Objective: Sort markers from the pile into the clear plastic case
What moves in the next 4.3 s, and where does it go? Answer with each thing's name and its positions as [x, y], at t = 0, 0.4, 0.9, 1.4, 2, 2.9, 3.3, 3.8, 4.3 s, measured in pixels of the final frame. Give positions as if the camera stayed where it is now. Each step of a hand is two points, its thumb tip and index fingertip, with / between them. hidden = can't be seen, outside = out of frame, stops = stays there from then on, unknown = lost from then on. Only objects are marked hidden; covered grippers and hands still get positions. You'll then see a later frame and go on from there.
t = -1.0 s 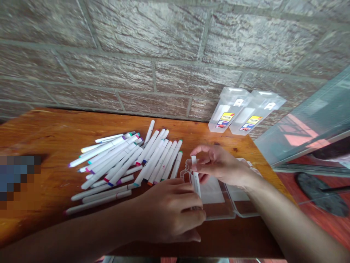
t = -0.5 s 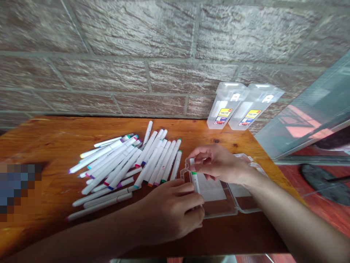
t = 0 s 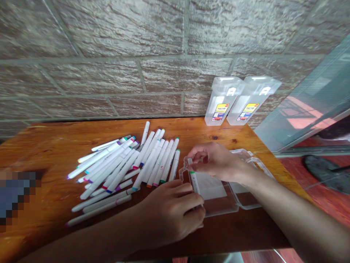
left hand: [205, 219]/[200, 216] [204, 217]/[200, 216] [200, 211]/[197, 213] [199, 210]/[197, 211] [198, 210]/[198, 204] [199, 210]/[195, 208] [198, 211]/[193, 207] [198, 211]/[194, 205] [197, 209]/[196, 203]

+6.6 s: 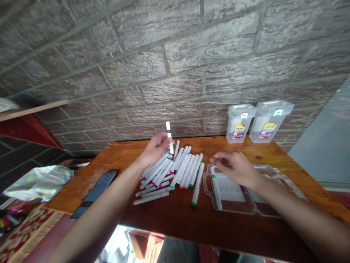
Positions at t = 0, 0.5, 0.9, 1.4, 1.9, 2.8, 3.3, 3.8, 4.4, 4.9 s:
white marker with black band: [170, 138] [195, 152] [200, 151] [201, 148] [201, 149] [207, 149] stops
left hand: [173, 139]/[172, 142] [201, 152]/[202, 154] [195, 150]/[198, 149] [193, 149]/[196, 148] [194, 149]/[196, 148] [200, 158]/[204, 148] [198, 155]/[204, 151] [197, 156]/[202, 151] [200, 158]/[202, 150] [195, 152]/[202, 151]
right hand: [212, 159]/[214, 166] [208, 160]/[205, 160] [216, 149]/[215, 151] [215, 150]/[213, 147] [216, 151]/[214, 148] [222, 145]/[222, 144] [222, 145]/[223, 144] [222, 145]/[222, 146] stops

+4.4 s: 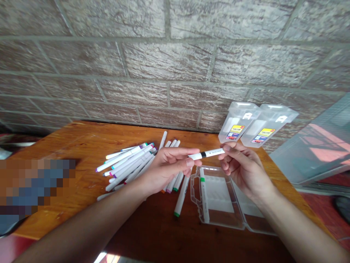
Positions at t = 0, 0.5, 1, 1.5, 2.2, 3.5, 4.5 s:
left hand: [197, 162]/[200, 151] [190, 153]/[199, 153] [196, 161]/[199, 151] [192, 153]/[196, 147] [195, 157]/[196, 152] stops
right hand: [224, 147]/[224, 149] [224, 147]/[225, 150] [225, 147]/[225, 149] [225, 147]/[225, 149] [222, 150]/[220, 149] [219, 152]/[218, 153] [223, 148]/[222, 150]

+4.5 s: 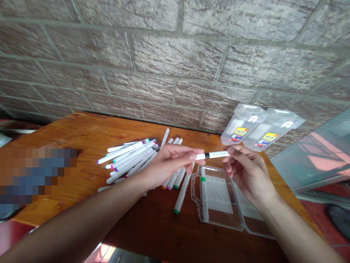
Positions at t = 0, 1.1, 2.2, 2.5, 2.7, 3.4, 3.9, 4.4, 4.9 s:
white marker with black band: [213, 155] [209, 155] [207, 155] [208, 155] [210, 157] [210, 167] [209, 168] [207, 164] [202, 156]
left hand: [198, 156]/[205, 151] [198, 157]/[198, 153] [195, 150]/[195, 154] [196, 153]/[195, 154] [199, 158]/[197, 154] [203, 168]/[207, 167] [203, 168]/[205, 167] [203, 162]/[203, 162] [192, 148]/[194, 151]
right hand: [228, 149]/[226, 151] [225, 153]/[223, 155] [222, 154]/[221, 157] [223, 153]/[222, 157] [216, 157]/[217, 157] [205, 170]/[208, 171] [205, 171]/[205, 169] [206, 167]/[206, 167] [213, 161]/[211, 159]

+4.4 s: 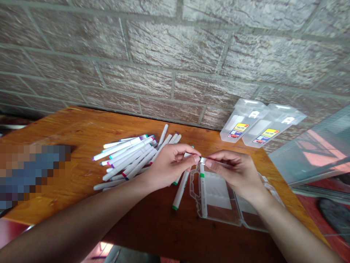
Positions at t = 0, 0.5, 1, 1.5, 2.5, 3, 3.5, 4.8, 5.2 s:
white marker with black band: [207, 161] [201, 153] [200, 148] [202, 147] [211, 148] [211, 148] [211, 148] [210, 153] [210, 160]
left hand: [202, 158]/[202, 159] [192, 144]/[193, 147] [188, 141]/[190, 142] [185, 137]/[189, 140] [192, 149]/[202, 142] [195, 149]/[203, 145] [195, 147]/[201, 143] [199, 153]/[196, 151] [201, 161]/[201, 161]
right hand: [206, 164]/[206, 163] [213, 157]/[210, 155] [222, 153]/[215, 148] [227, 153]/[218, 145] [228, 144]/[223, 142] [229, 144]/[224, 143] [230, 144]/[227, 143] [216, 154]/[217, 152] [205, 165]/[210, 162]

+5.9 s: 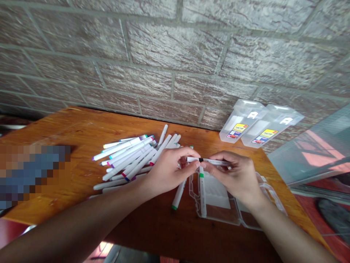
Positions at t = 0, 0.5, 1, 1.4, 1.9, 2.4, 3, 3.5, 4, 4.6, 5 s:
white marker with black band: [209, 161] [208, 158] [207, 154] [206, 151] [204, 150] [205, 149] [207, 148] [206, 148] [212, 148] [216, 151] [215, 150]
left hand: [200, 163]/[200, 163] [199, 157]/[198, 156] [197, 150]/[195, 151] [195, 146]/[193, 148] [193, 146]/[192, 148] [193, 145]/[191, 148] [191, 144]/[192, 146] [189, 141]/[194, 144] [195, 147]/[201, 145] [202, 158]/[209, 147] [202, 158]/[208, 146]
right hand: [203, 164]/[207, 164] [205, 162]/[206, 159] [210, 157]/[208, 153] [217, 154]/[213, 150] [223, 151]/[217, 148] [226, 150]/[218, 147] [230, 148]/[219, 145] [226, 148]/[221, 146] [230, 143]/[226, 143] stops

